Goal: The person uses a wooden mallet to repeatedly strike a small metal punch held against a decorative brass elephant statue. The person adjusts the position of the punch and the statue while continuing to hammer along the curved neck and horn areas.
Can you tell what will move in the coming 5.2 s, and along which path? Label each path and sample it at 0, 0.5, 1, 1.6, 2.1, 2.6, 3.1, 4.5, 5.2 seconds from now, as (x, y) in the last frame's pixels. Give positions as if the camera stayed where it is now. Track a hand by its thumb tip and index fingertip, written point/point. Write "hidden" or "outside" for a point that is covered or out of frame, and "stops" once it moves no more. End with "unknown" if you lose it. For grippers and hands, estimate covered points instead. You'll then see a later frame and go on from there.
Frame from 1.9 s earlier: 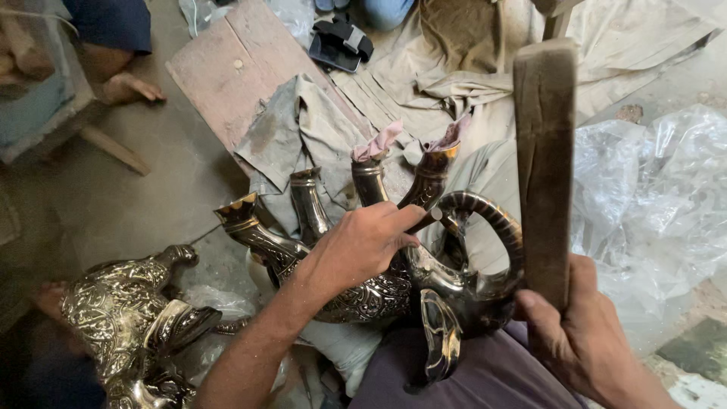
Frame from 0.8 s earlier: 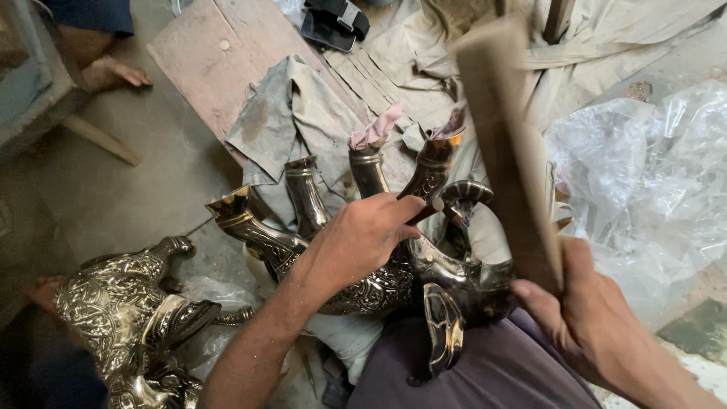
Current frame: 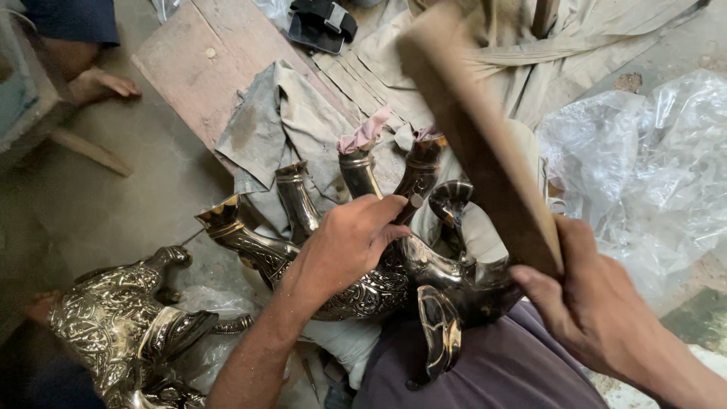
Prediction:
wooden mallet bar: (488, 153) (452, 204) (464, 135) (554, 75) (491, 112) (513, 86) (479, 113) (473, 113) (446, 136)
small metal punch: (409, 210) (404, 213) (405, 203) (401, 204) (397, 204) (391, 209) (391, 204) (383, 211) (379, 211)
left hand: (404, 231)/(400, 207) (406, 232)/(400, 207) (409, 228)/(397, 199) (409, 224)/(399, 193) (402, 232)/(389, 203) (401, 231)/(390, 194) (401, 230)/(387, 196) (395, 224)/(382, 206) (395, 224)/(383, 204)
right hand: (527, 265)/(555, 218) (510, 277)/(534, 235) (528, 253)/(548, 200) (547, 165)/(587, 122) (519, 175)/(523, 146) (522, 173)/(529, 124) (539, 163)/(525, 133) (534, 178)/(520, 149) (528, 177)/(525, 142)

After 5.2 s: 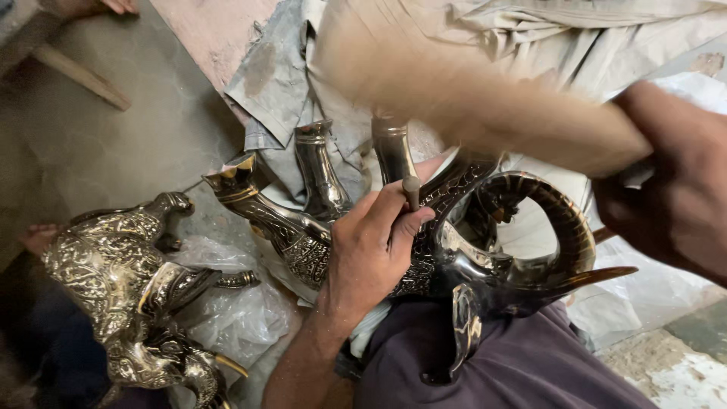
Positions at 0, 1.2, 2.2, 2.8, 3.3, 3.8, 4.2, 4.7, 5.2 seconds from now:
wooden mallet bar: (500, 111) (497, 161) (702, 107) (613, 106) (634, 93) outside (483, 216) (445, 234) (439, 225)
small metal punch: (412, 195) (410, 208) (272, 288) (311, 308) (334, 287) (350, 262) hidden hidden hidden
dark brass elephant statue with pink rags: (423, 259) (423, 259) (423, 259) (423, 259) (423, 259) (411, 257) (420, 263) (410, 275) (393, 290)
left hand: (430, 214)/(417, 188) (433, 219)/(409, 209) (305, 294)/(287, 273) (313, 318)/(320, 294) (353, 288)/(341, 266) (372, 260)/(351, 249) (392, 255)/(360, 239) (394, 254)/(367, 256) (411, 248)/(380, 230)
right hand: (594, 176)/(599, 134) (625, 162)/(611, 142) (617, 170)/(625, 164) (535, 188)/(548, 183) (563, 178)/(582, 166) (720, 230)/outside (555, 199)/(494, 161) (515, 224)/(459, 188) (471, 217)/(439, 172)

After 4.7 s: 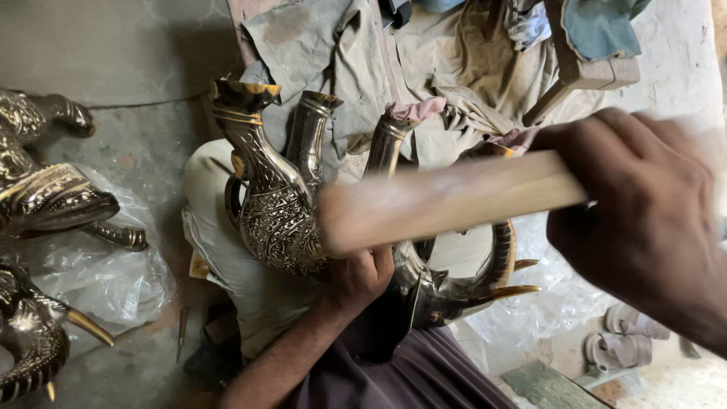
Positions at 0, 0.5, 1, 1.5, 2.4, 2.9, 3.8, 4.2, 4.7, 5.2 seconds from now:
wooden mallet bar: (500, 190) (496, 183) (489, 187) (484, 184) (482, 198) (520, 102) (483, 105) (411, 160) (435, 139) (432, 190)
small metal punch: hidden hidden hidden hidden hidden (385, 203) (397, 200) (396, 199) (401, 199) (396, 213)
left hand: (382, 234)/(368, 224) (390, 238)/(371, 213) (390, 237)/(369, 222) (394, 228)/(378, 209) (380, 228)/(363, 214) (401, 218)/(390, 195) (411, 216)/(396, 203) (411, 218)/(400, 201) (414, 214)/(402, 196) (408, 224)/(397, 213)
right hand: (556, 188)/(542, 148) (524, 180)/(524, 139) (534, 185)/(529, 145) (546, 171)/(543, 140) (540, 187)/(519, 132) (529, 220)/(562, 182) (513, 215)/(514, 189) (512, 220)/(520, 188) (501, 218)/(511, 203) (525, 246)/(538, 221)

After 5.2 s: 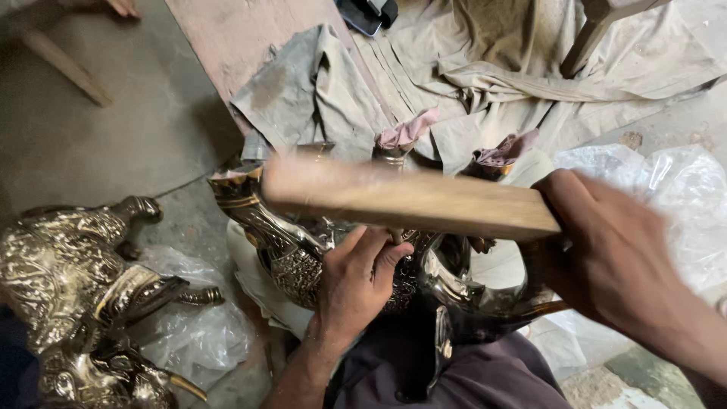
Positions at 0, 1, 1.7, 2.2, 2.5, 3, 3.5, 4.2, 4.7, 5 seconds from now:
wooden mallet bar: (432, 201) (551, 188) (519, 185) (469, 232) (458, 223) (510, 207) (518, 229) (691, 172) (627, 125) (553, 160)
small metal punch: (398, 236) (413, 239) (425, 245) (424, 243) (425, 243) (428, 248) (432, 257) (387, 206) (442, 205) (467, 205)
left hand: (410, 247)/(400, 235) (426, 256)/(422, 225) (426, 257)/(426, 233) (425, 255)/(429, 231) (424, 254)/(426, 232) (419, 256)/(428, 237) (420, 263)/(430, 246) (412, 223)/(402, 198) (445, 222)/(450, 192) (446, 219)/(468, 193)
right hand: (552, 242)/(559, 214) (523, 319)/(542, 274) (528, 314)/(556, 279) (527, 319)/(555, 289) (519, 314)/(544, 292) (519, 323)/(550, 289) (518, 313)/(554, 278) (584, 275)/(619, 255) (579, 209)/(619, 184) (566, 189)/(585, 175)

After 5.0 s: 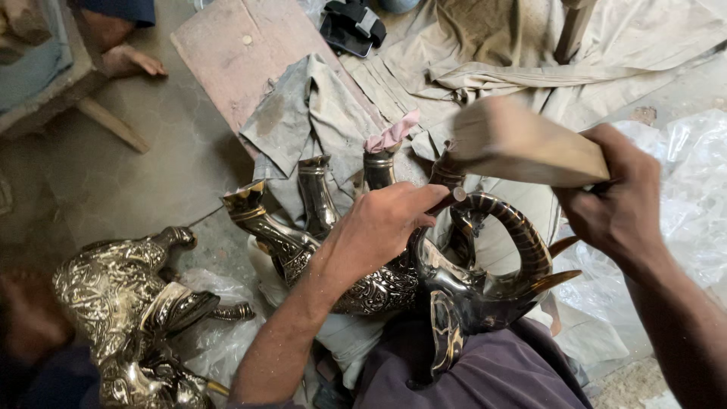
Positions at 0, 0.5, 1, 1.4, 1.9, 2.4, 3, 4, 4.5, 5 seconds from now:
wooden mallet bar: (536, 148) (563, 160) (641, 131) (661, 158) (614, 167) (574, 181) (550, 193) (395, 108) (401, 183) (361, 174)
small metal punch: (448, 201) (385, 215) (365, 182) (433, 196) (442, 196) (443, 196) (443, 197) (380, 216) (386, 224) (386, 221)
left hand: (431, 217)/(446, 190) (390, 236)/(388, 203) (387, 188)/(376, 177) (425, 214)/(434, 179) (429, 212)/(440, 181) (426, 210)/(442, 183) (429, 212)/(440, 186) (403, 226)/(394, 216) (404, 229)/(398, 212) (404, 231)/(401, 221)
right hand: (554, 174)/(570, 158) (574, 168)/(601, 158) (593, 223)/(624, 208) (602, 209)/(633, 198) (580, 192)/(592, 182) (581, 188)/(587, 180) (597, 209)/(605, 199) (515, 222)/(504, 132) (508, 170)/(486, 146) (464, 193)/(454, 163)

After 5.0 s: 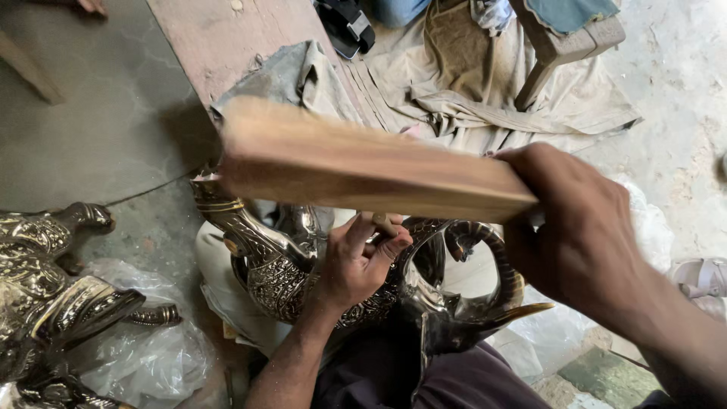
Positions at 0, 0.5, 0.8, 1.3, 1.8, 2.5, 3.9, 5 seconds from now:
wooden mallet bar: (392, 173) (473, 203) (418, 206) (469, 99) (421, 193) (407, 208) (411, 204) (421, 238)
left hand: (407, 239)/(402, 229) (410, 245)/(409, 231) (408, 242)/(405, 223) (409, 242)/(408, 225) (409, 245)/(408, 221) (411, 248)/(411, 234) (408, 250)/(405, 238) (412, 259)/(417, 236)
right hand: (501, 211)/(500, 180) (540, 205)/(524, 186) (523, 197)/(504, 177) (518, 199)/(501, 176) (511, 203)/(504, 187) (505, 201)/(507, 188) (523, 226)/(524, 206) (533, 255)/(536, 230)

